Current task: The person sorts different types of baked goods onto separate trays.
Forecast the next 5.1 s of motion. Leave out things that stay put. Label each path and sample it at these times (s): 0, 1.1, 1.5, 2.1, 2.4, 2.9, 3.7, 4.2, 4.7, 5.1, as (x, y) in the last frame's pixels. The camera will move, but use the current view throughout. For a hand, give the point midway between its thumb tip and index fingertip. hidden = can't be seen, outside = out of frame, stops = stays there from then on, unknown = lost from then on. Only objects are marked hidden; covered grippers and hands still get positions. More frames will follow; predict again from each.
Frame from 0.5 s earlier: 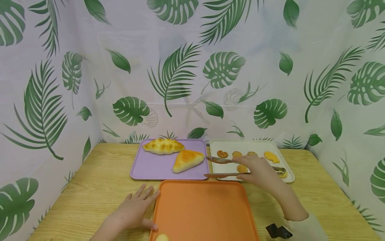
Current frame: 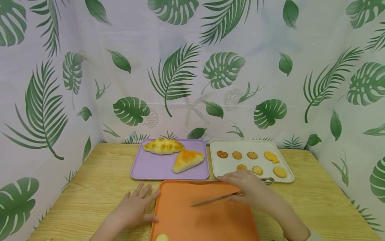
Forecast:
metal tongs: (232, 188) (190, 216) (200, 211) (216, 201) (216, 202) (221, 196) (247, 170) (252, 166) (255, 168) (260, 167)
small pale round cookie: (162, 238) (162, 238) (172, 233) (188, 217) (188, 217) (193, 211) (214, 173) (223, 167) (225, 168) (226, 168)
right hand: (226, 183) (191, 215) (199, 209) (214, 199) (214, 200) (218, 194) (239, 167) (245, 162) (247, 162) (251, 160)

